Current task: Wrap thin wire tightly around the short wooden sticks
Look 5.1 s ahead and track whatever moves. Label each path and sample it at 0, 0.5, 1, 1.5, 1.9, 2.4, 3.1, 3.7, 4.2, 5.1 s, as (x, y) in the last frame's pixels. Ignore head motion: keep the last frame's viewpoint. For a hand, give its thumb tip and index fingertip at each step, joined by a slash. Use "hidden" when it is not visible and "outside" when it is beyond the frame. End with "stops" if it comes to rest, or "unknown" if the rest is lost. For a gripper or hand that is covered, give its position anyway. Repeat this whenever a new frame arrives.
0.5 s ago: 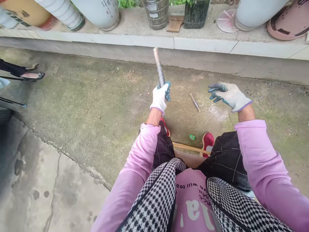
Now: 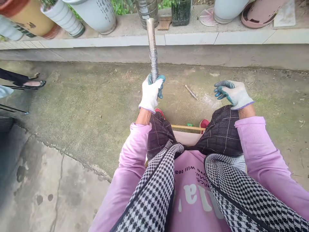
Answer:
long wire-wrapped wooden stick: (154, 58) (186, 112) (191, 121) (197, 114) (187, 112) (170, 129) (164, 132) (173, 123) (183, 104) (187, 98)
left hand: (167, 73)/(160, 78) (177, 121)/(176, 119) (183, 124)/(187, 111) (192, 126)/(185, 111) (185, 124)/(183, 121) (169, 133)/(174, 124) (166, 136)/(168, 129) (175, 124)/(172, 122) (177, 106)/(176, 106) (177, 102)/(176, 103)
right hand: (216, 90)/(215, 86) (199, 109)/(193, 104) (202, 123)/(197, 117) (207, 124)/(201, 117) (197, 122)/(192, 115) (179, 142)/(184, 139) (176, 146)/(178, 142) (179, 137)/(179, 129) (188, 116)/(181, 114) (193, 104)/(194, 104)

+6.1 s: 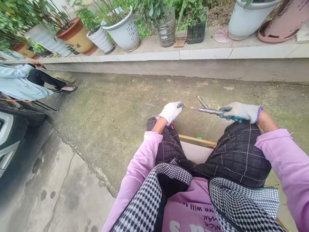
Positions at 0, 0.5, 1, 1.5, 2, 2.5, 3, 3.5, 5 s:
long wire-wrapped wooden stick: (210, 111) (205, 103) (202, 102) (199, 122) (200, 118) (196, 108) (195, 106) (192, 107) (190, 97)
left hand: (181, 107)/(183, 108) (195, 118)/(199, 118) (191, 117)/(195, 118) (189, 115)/(188, 117) (189, 113)/(189, 114) (196, 117)/(199, 117) (195, 116)/(194, 114) (198, 111)/(194, 112) (199, 102)/(195, 102)
right hand: (218, 116)/(219, 118) (206, 112)/(209, 112) (209, 116)/(204, 114) (210, 129)/(209, 127) (208, 124)/(208, 123) (199, 116)/(201, 114) (204, 116)/(198, 116) (198, 118)/(199, 117) (196, 108)/(197, 110)

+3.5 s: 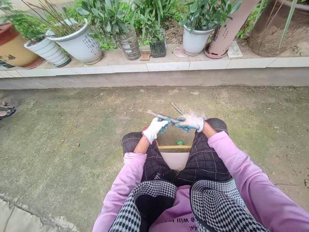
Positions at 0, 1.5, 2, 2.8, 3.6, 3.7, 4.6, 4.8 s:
long wire-wrapped wooden stick: (166, 118) (162, 109) (158, 110) (162, 109) hidden hidden (178, 130) (178, 127)
left hand: (172, 121)/(168, 123) (170, 113)/(167, 113) (169, 111)/(164, 112) (167, 115)/(163, 115) (164, 122)/(164, 123) (167, 124)/(167, 125) (167, 127)/(166, 127) (167, 126)/(167, 126)
right hand: (173, 127)/(174, 126) (169, 118)/(171, 120) (169, 119)/(168, 116) (171, 117)/(170, 116) unknown

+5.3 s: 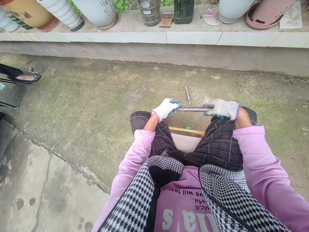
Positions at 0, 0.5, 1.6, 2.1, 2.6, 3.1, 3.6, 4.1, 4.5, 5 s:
long wire-wrapped wooden stick: (194, 110) (188, 99) (192, 109) (188, 95) (187, 117) (192, 109) (188, 93) (191, 110) (193, 107) (184, 93)
left hand: (180, 106)/(180, 107) (187, 107)/(189, 107) (180, 101)/(182, 103) (187, 109)/(188, 112) (181, 105)/(179, 108) (181, 103)/(181, 104) (185, 106)/(186, 106) (182, 107)/(179, 107) (179, 105)/(179, 107) (185, 103)/(184, 100)
right hand: (204, 116)/(206, 115) (196, 108)/(196, 107) (202, 115)/(203, 114) (193, 110)/(192, 108) (198, 123)/(198, 120) (201, 116)/(205, 113) (192, 108)/(192, 105) (200, 118)/(200, 115) (204, 112)/(203, 112) (188, 107)/(189, 105)

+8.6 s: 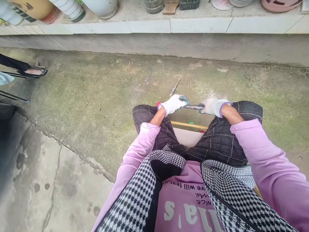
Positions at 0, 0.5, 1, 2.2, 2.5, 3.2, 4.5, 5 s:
long wire-wrapped wooden stick: (192, 107) (191, 112) (191, 91) (189, 114) (193, 103) (189, 115) (193, 99) (190, 111)
left hand: (188, 105)/(187, 105) (187, 108)/(183, 106) (191, 105)/(190, 106) (185, 107)/(185, 106) (188, 108)/(190, 107) (184, 104)/(184, 105) (187, 113)/(193, 114) (185, 106)/(184, 107)
right hand: (199, 113)/(202, 111) (196, 122)/(200, 117) (189, 102)/(194, 101) (196, 122)/(201, 117) (198, 110)/(202, 108) (197, 121)/(202, 117) (198, 108)/(201, 105) (195, 121)/(199, 117)

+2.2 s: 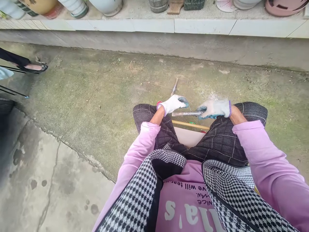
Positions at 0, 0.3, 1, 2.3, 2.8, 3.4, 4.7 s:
long wire-wrapped wooden stick: (190, 114) (194, 103) (191, 115) (195, 99) (191, 111) (196, 89) (191, 114)
left hand: (187, 107)/(187, 105) (190, 108)/(192, 107) (186, 104)/(186, 105) (189, 113)/(194, 114) (186, 106)/(186, 107) (189, 107)/(193, 107) unknown
right hand: (198, 122)/(203, 117) (200, 110)/(204, 108) (198, 121)/(203, 117) (200, 108)/(203, 106) (197, 121)/(201, 117) (193, 101)/(199, 99) (196, 122)/(202, 118)

